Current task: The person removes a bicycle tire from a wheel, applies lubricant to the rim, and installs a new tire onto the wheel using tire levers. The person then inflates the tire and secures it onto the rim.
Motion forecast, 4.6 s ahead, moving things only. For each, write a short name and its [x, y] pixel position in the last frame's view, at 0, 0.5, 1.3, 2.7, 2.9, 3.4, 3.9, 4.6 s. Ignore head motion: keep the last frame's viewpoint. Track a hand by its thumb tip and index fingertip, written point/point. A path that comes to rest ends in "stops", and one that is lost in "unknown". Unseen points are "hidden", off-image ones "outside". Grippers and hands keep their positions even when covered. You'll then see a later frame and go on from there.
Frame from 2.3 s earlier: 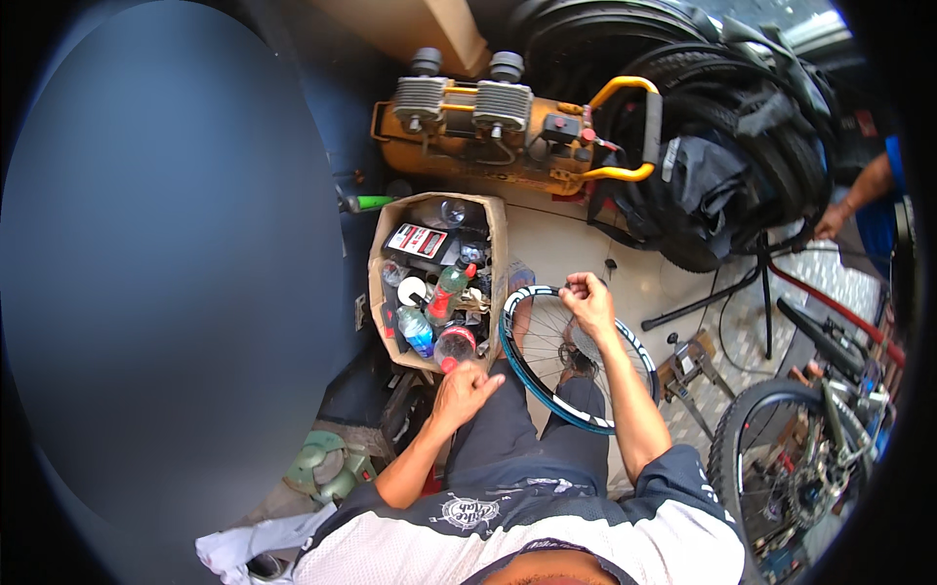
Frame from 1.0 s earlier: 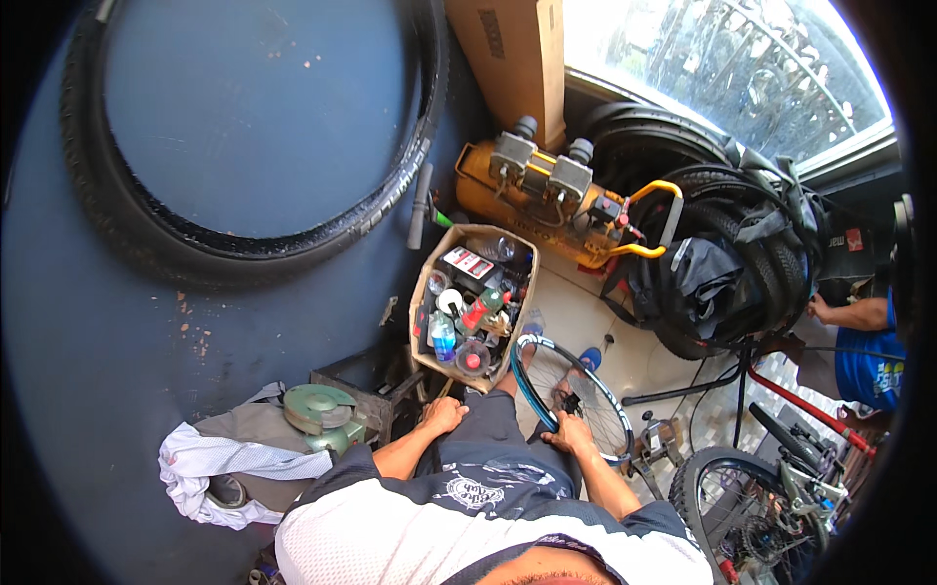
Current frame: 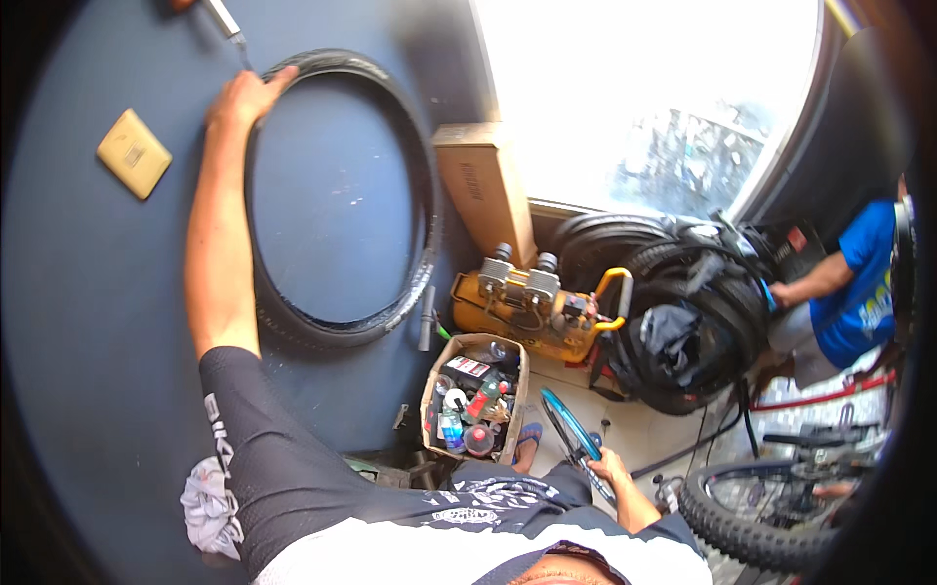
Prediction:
black knobby bicycle tire: [341, 199] [326, 195] [329, 189] [345, 179] [347, 175] [355, 172] [328, 185] [331, 170]
left hand: [294, 71]/[251, 93] [281, 63]/[237, 83] [287, 42]/[242, 68] [298, 22]/[257, 41] [295, 16]/[255, 37] [287, 27]/[249, 48] [277, 48]/[244, 69] [268, 11]/[222, 47]

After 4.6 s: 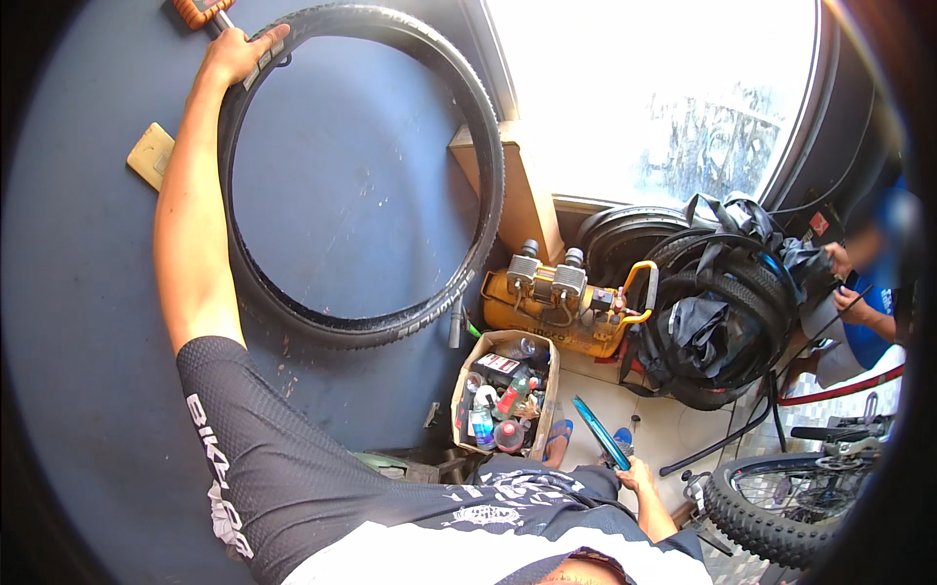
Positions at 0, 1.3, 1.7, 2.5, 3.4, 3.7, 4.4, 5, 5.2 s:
black knobby bicycle tire: [360, 177] [351, 156] [356, 162] [360, 173] [361, 170] [351, 173] [349, 186] [335, 184] [336, 182]
left hand: [290, 28]/[248, 63] outside/[239, 34] [286, 11]/[251, 46] [288, 28]/[270, 39] [291, 21]/[273, 41] [284, 31]/[266, 49] [282, 40]/[263, 59] [273, 41]/[254, 56] [274, 32]/[252, 47]

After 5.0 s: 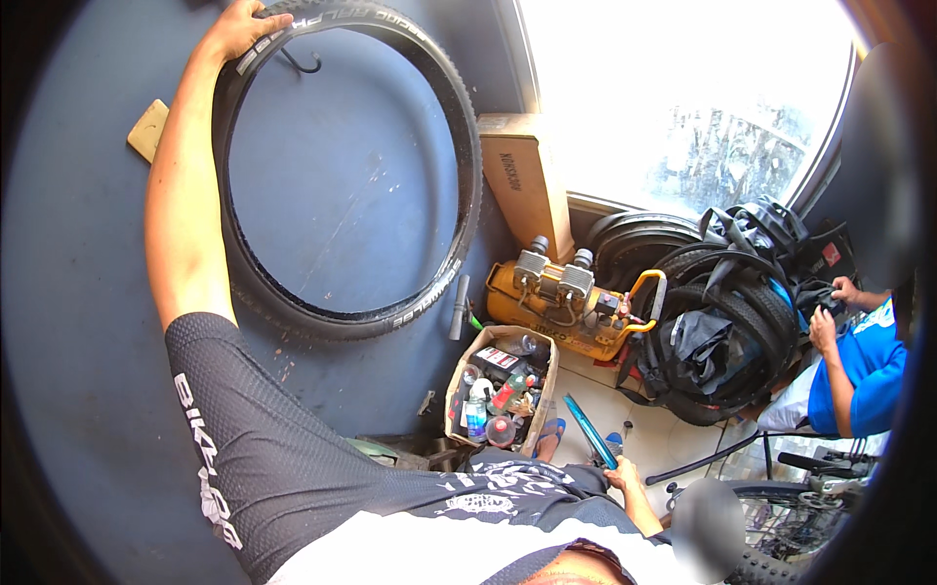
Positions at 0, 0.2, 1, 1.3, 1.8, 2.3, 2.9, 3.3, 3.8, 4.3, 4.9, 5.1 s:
bicycle wheel with teal rim tape: [591, 434] [594, 436] [601, 442] [608, 457] [617, 500] [624, 526] [614, 544] [598, 574] outside outside outside outside
black knobby bicycle tire: [347, 167] [349, 165] [404, 160] [474, 204] [560, 354] [578, 431] [568, 477] [568, 507] [580, 552] outside outside outside
left hand: [291, 17]/[270, 31] [293, 7]/[269, 22] outside [402, 12]/[371, 24] [557, 192]/[517, 194] [585, 358]/[557, 345] [583, 440]/[563, 427] [589, 480]/[571, 465] [593, 533]/[577, 521] [607, 580]/[593, 573] outside outside
right hand: [605, 473]/[614, 464] [606, 474]/[615, 466] [610, 480]/[618, 471] [610, 493]/[620, 483] [617, 534]/[627, 525] [626, 558]/[636, 549] [611, 581]/[622, 574] outside outside outside outside outside

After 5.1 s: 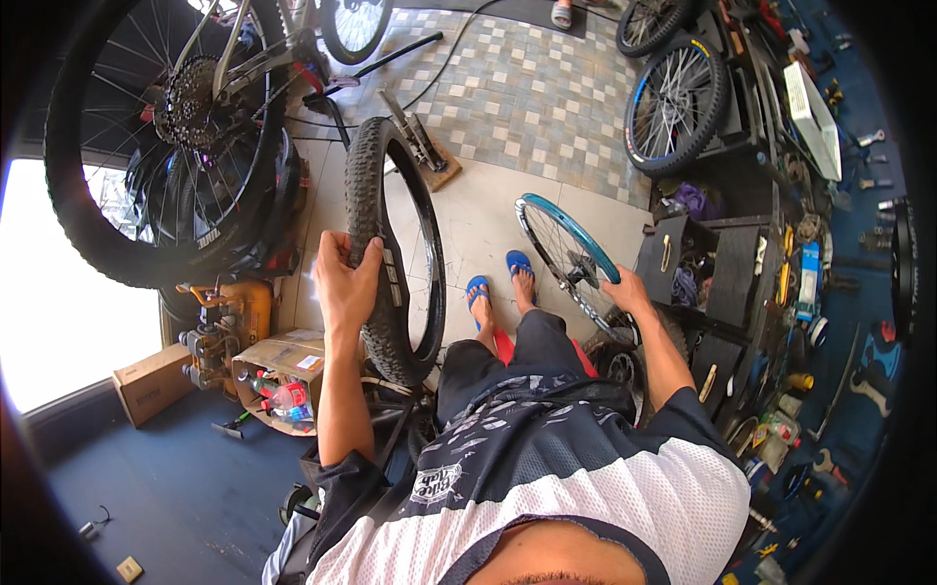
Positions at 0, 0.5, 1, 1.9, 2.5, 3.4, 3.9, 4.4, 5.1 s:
bicycle wheel with teal rim tape: [574, 268] [597, 262] [606, 232] [579, 251] [566, 264] [559, 276] stops
black knobby bicycle tire: [397, 252] [477, 227] [552, 193] [540, 186] [527, 209] [520, 203] [514, 184] [534, 126] [581, 120]
left hand: [376, 240]/[352, 250] [461, 198]/[433, 200] [518, 169]/[494, 170] [533, 152]/[513, 151] [524, 161]/[504, 160] [515, 155]/[491, 156] [510, 122]/[492, 128] [535, 68]/[519, 71] [594, 71]/[567, 64]
right hand: [603, 284]/[612, 275] [627, 270]/[636, 269] [630, 241]/[634, 241] [590, 262]/[596, 259] [572, 296]/[583, 289] [563, 334]/[571, 327] [543, 272]/[569, 237] [537, 187]/[556, 165] [589, 177]/[602, 159]

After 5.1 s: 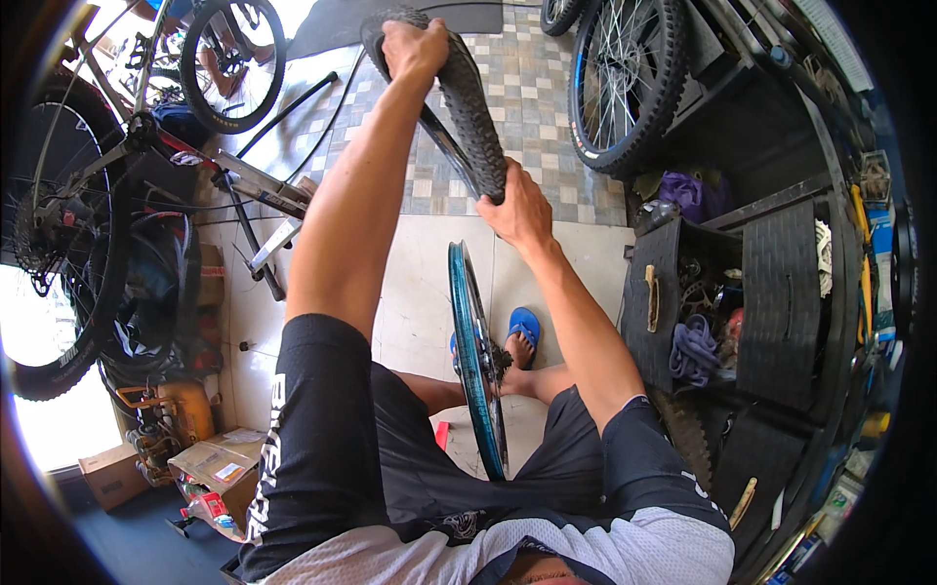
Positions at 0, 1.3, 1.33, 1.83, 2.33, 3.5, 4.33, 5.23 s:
black knobby bicycle tire: [444, 108] [540, 230] [540, 230] [528, 205] [530, 204] [520, 195] [540, 197] [485, 114]
left hand: [439, 24]/[401, 35] [539, 161]/[583, 130] [537, 173]/[589, 146] [513, 130]/[552, 117] [522, 171]/[578, 145] [493, 134]/[548, 115] [533, 213]/[522, 164] [494, 81]/[458, 49]
right hand: [486, 198]/[504, 162] [578, 255]/[600, 216] [578, 247]/[601, 208] [561, 299]/[601, 256] [562, 292]/[589, 265] [549, 315]/[577, 293] [544, 207]/[581, 190] [558, 178]/[593, 148]

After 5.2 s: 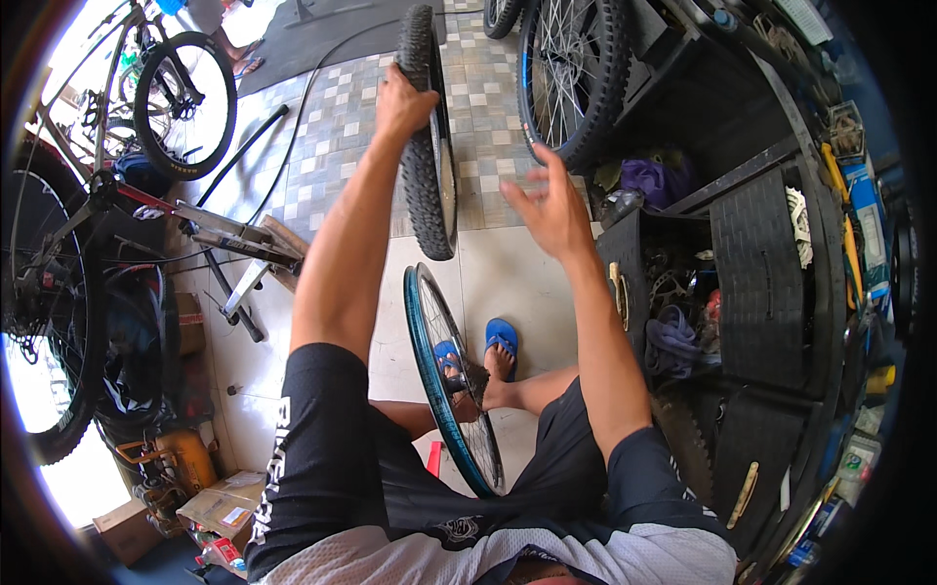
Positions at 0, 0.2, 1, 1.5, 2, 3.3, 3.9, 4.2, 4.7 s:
bicycle wheel with teal rim tape: [455, 379] [455, 379] [455, 379] [455, 379] [455, 379] [455, 379] [445, 382] [437, 386] [429, 386]
black knobby bicycle tire: [427, 132] [419, 126] [404, 149] [417, 190] [458, 230] [477, 211] [470, 222] [459, 245] [454, 267]
left hand: [432, 96]/[394, 69] [412, 79]/[385, 54] [324, 131]/[341, 94] [363, 153]/[412, 126] [418, 169]/[467, 142] [465, 388]/[418, 348] [445, 387]/[417, 361] [444, 410]/[407, 377] [417, 388]/[406, 372]
right hand: [503, 189]/[540, 151] [532, 260]/[560, 224] [557, 287]/[580, 247] [485, 212]/[504, 151] [521, 258]/[538, 220] [553, 190]/[563, 138] [509, 188]/[536, 146] [469, 211]/[500, 164] [458, 230]/[493, 188]

